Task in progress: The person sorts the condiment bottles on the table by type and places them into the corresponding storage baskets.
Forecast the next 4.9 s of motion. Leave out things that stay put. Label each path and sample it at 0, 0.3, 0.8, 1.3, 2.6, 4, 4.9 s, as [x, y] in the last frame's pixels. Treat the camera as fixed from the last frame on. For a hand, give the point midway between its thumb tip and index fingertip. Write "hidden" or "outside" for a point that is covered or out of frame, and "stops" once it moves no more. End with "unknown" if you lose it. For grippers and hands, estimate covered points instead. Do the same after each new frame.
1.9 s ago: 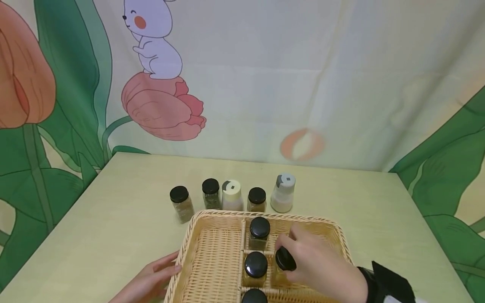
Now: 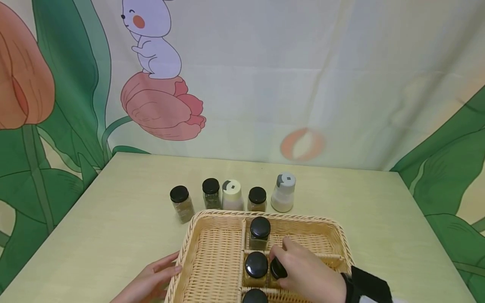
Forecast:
black-lidded jar of beige spice: [257, 199] [257, 199] [257, 199] [257, 199] [256, 200] [265, 190] [279, 200]
right hand: [265, 260] [263, 259] [263, 230] [260, 204] [245, 192] [256, 178] [267, 186]

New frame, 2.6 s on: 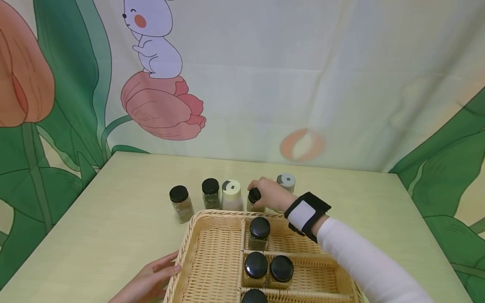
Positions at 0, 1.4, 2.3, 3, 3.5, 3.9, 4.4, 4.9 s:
black-lidded jar of beige spice: [255, 200] [265, 190] [279, 200] [298, 231] [302, 266] [303, 290] [290, 301] [285, 301]
right hand: [245, 192] [256, 178] [267, 186] [284, 217] [286, 251] [284, 275] [272, 288] [265, 291]

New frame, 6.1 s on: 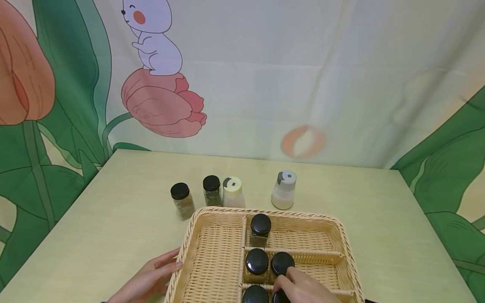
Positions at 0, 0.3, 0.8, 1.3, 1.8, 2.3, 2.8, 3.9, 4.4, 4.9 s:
shaker with blue-gray top: [284, 189] [284, 189] [284, 189] [284, 189] [284, 189] [284, 189] [284, 189] [283, 191] [280, 182] [271, 173]
right hand: [263, 287] [262, 285] [263, 283] [267, 256] [270, 215] [272, 184] [272, 174] [269, 176] [267, 167] [260, 159]

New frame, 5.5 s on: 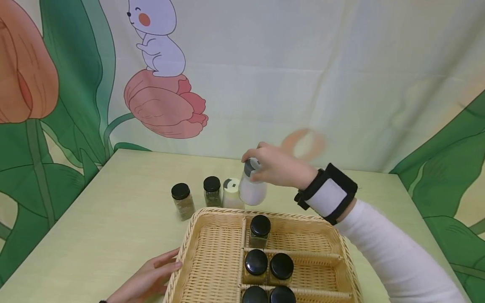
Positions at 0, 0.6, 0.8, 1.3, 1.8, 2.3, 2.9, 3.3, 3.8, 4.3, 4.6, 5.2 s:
shaker with blue-gray top: [253, 182] [227, 205] [222, 213] [219, 226] [221, 229] [221, 233] stops
right hand: [241, 169] [218, 191] [212, 199] [210, 210] [213, 214] [212, 219] [215, 219] [217, 220] [212, 212] [217, 192] [223, 185] [223, 185]

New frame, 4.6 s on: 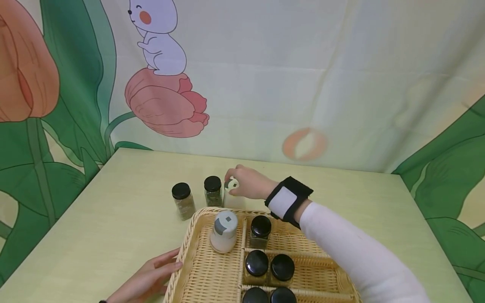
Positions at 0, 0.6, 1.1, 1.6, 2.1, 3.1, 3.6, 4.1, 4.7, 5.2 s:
shaker with pale yellow top: [233, 193] [233, 194] [233, 195] [238, 197] [240, 200] [233, 179] [220, 186] [197, 226] [195, 258] [200, 273]
right hand: [224, 184] [224, 185] [224, 185] [229, 189] [231, 191] [224, 167] [213, 173] [194, 209] [193, 238] [196, 252]

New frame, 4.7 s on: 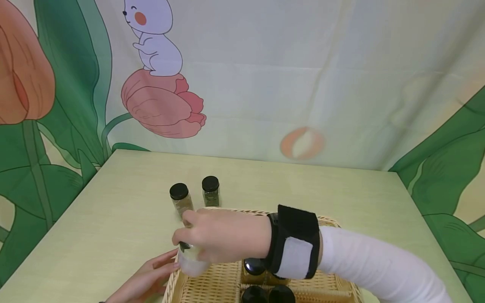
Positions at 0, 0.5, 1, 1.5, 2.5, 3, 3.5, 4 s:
shaker with pale yellow top: [192, 258] [198, 273] [203, 280] [207, 279] [207, 275] [209, 270] stops
right hand: [190, 238] [194, 252] [192, 260] [199, 259] [199, 257] [208, 239] [246, 214] [298, 213]

